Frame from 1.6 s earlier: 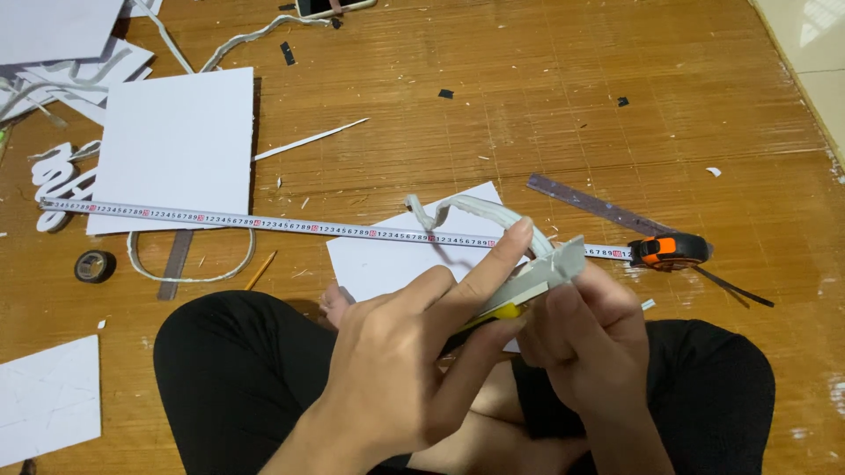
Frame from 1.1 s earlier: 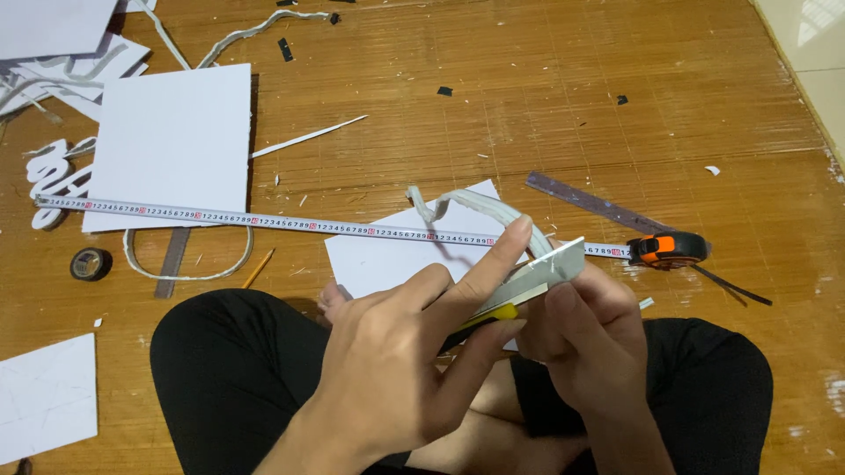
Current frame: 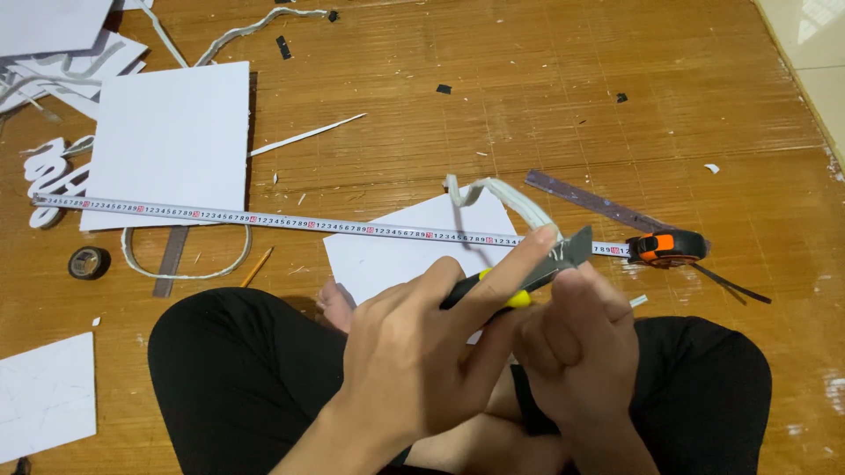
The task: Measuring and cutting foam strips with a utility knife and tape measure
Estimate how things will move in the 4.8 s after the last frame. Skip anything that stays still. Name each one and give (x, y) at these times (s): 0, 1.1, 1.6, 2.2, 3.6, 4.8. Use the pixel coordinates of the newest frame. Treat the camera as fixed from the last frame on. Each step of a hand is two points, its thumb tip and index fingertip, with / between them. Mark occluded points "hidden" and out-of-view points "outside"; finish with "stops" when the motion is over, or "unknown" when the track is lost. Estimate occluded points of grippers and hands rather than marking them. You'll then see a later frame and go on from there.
long white foam strip: (528, 211) (370, 306) (368, 359) (329, 354) (265, 315) (270, 310)
yellow and black utility knife: (502, 284) hidden (108, 348) stops
left hand: (513, 306)/(536, 242) (147, 315)/(158, 313) (345, 250)/(349, 244) (209, 201)/(245, 202) (211, 145)/(235, 153) (252, 182)/(258, 163)
right hand: (569, 274)/(584, 330) (374, 330)/(355, 299) (367, 400)/(341, 326) (613, 283)/(649, 288) (645, 247)/(644, 253) (611, 243)/(609, 256)

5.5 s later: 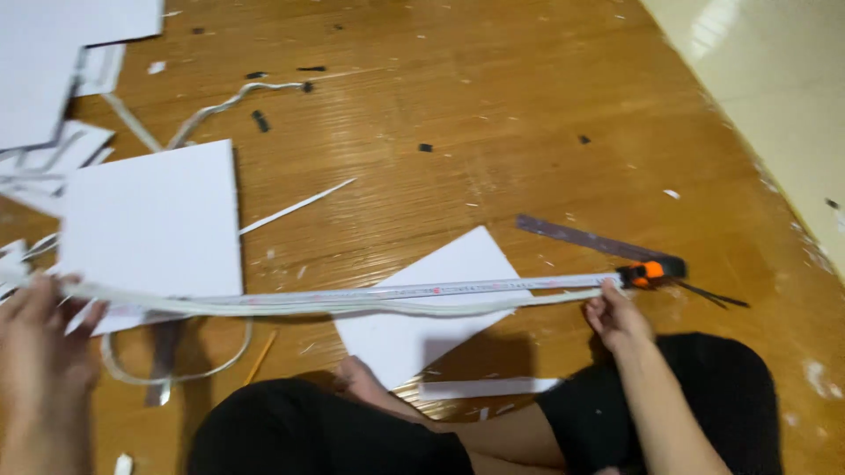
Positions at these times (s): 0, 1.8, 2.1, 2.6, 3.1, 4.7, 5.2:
long white foam strip: (317, 307) (347, 306) (344, 306) (339, 314) (347, 312) (342, 300) (277, 326)
left hand: (46, 272)/(51, 284) (114, 313)/(131, 318) (107, 310)/(126, 318) (47, 309)/(49, 322) (44, 296)/(36, 296) (71, 318)/(55, 309) unknown
right hand: (603, 282)/(605, 285) (506, 338)/(494, 336) (396, 378)/(383, 376) (366, 359)/(379, 365) (369, 357)/(363, 362) (411, 375)/(406, 364) (594, 292)/(598, 312)

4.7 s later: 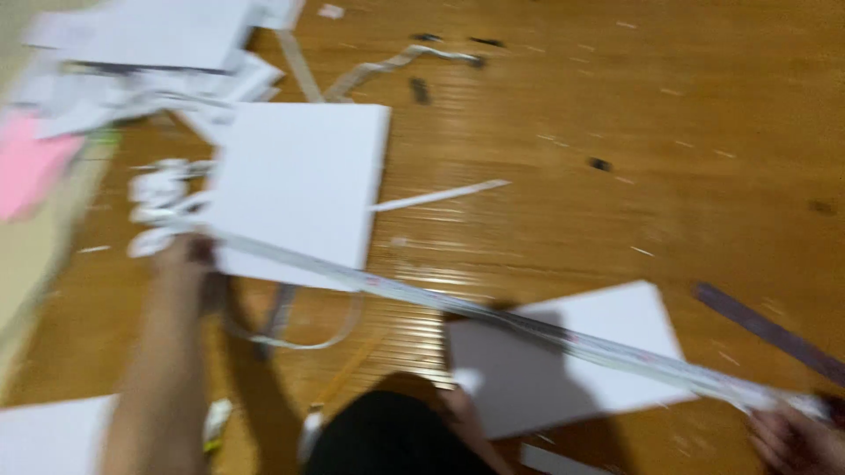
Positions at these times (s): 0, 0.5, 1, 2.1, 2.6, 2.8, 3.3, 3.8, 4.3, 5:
long white foam strip: (456, 306) (388, 312) (391, 310) (433, 374) (451, 332) (445, 329) (453, 334) (459, 334) (440, 335) (499, 322)
right hand: (502, 407)/(498, 392) (790, 417)/(778, 439) (785, 412)/(770, 426) (804, 410)/(794, 411) (813, 419)/(781, 416) (821, 415)/(785, 419) (827, 414)/(787, 418) (833, 416)/(789, 419) (802, 409)/(773, 414) (781, 406)/(778, 405)

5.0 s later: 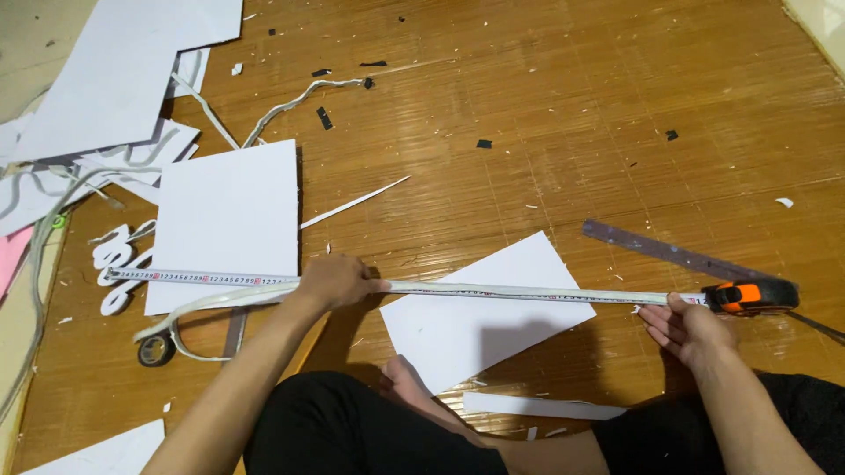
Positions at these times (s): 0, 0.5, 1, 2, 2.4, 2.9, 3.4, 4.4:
long white foam strip: (416, 288) (413, 287) (399, 285) (386, 278) (374, 284) (381, 283) (378, 286) (387, 280)
left hand: (391, 285)/(365, 292) (292, 300)/(272, 317) (232, 289)/(208, 301) (247, 277)/(194, 283) (183, 260)/(145, 251) (160, 266)/(144, 269) (161, 272)/(157, 268) (157, 267)/(155, 277)
right hand: (669, 300)/(667, 300) (670, 298)/(669, 297) (652, 299)/(647, 301) (386, 373)/(400, 378) (383, 376)/(398, 377) (393, 358)/(402, 378) (419, 360)/(428, 369) (406, 369)/(417, 373)

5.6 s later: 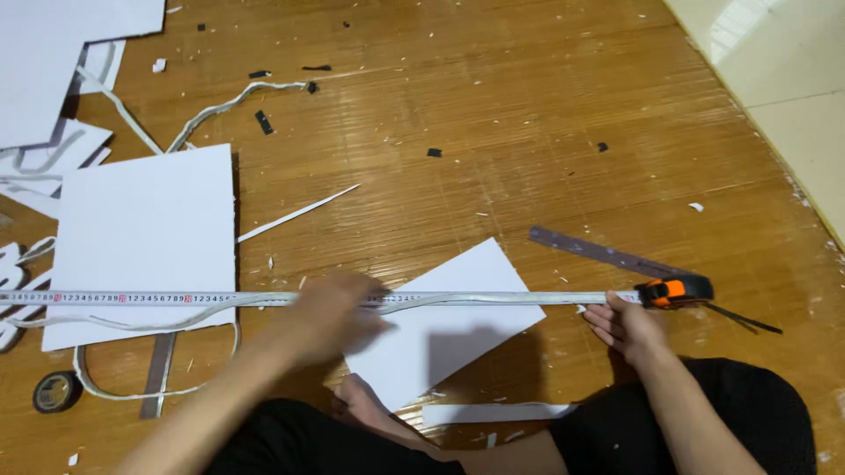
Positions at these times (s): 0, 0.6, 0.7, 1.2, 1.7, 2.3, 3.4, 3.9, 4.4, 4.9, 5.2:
long white foam strip: (271, 303) (323, 304) (325, 305) (329, 303) (329, 305) (344, 308) (341, 299) (321, 297) (323, 302) (346, 302) (347, 301)
left hand: (377, 322)/(380, 288) (505, 344)/(522, 305) (511, 339)/(522, 302) (514, 329)/(519, 305) (517, 335)/(524, 302) (476, 333)/(481, 301) (379, 296)/(376, 295) (381, 300)/(377, 294) (371, 298)/(358, 299) (331, 302)/(318, 291) (334, 297)/(321, 288)
right hand: (468, 337)/(472, 345) (608, 292)/(600, 304) (609, 292)/(601, 304) (613, 290)/(605, 304) (601, 292)/(593, 317) (527, 317)/(512, 297) (507, 321)/(476, 300) (444, 315)/(444, 315) (374, 336)/(377, 303) (372, 332)/(379, 300) (358, 332)/(365, 305)

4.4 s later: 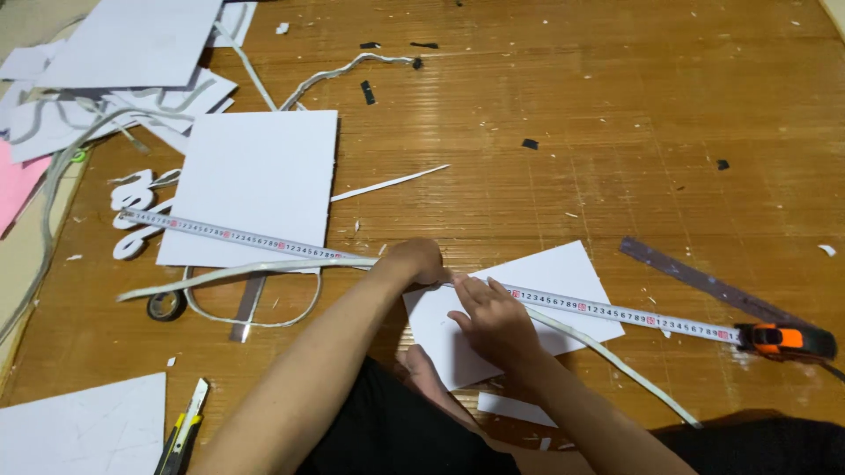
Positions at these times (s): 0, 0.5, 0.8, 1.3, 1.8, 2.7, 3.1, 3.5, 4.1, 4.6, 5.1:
long white foam strip: (403, 270) (423, 275) (422, 274) (407, 273) (396, 267) (347, 263) (352, 262) (349, 262) (354, 262) stops
left hand: (448, 276)/(434, 275) (409, 272)/(397, 260) (411, 268)/(399, 258) (378, 263)/(371, 254) (348, 256)/(337, 250) (221, 252)/(207, 261) (236, 245)/(216, 243) (218, 244)/(198, 244) (157, 218)/(157, 210) (153, 205)/(129, 215) (156, 204)/(143, 213)
right hand: (447, 313)/(455, 281) (444, 309)/(454, 279) (431, 306)/(440, 281) (400, 306)/(400, 274) (380, 300)/(384, 269) (348, 284)/(360, 273) (350, 283)/(358, 277) stops

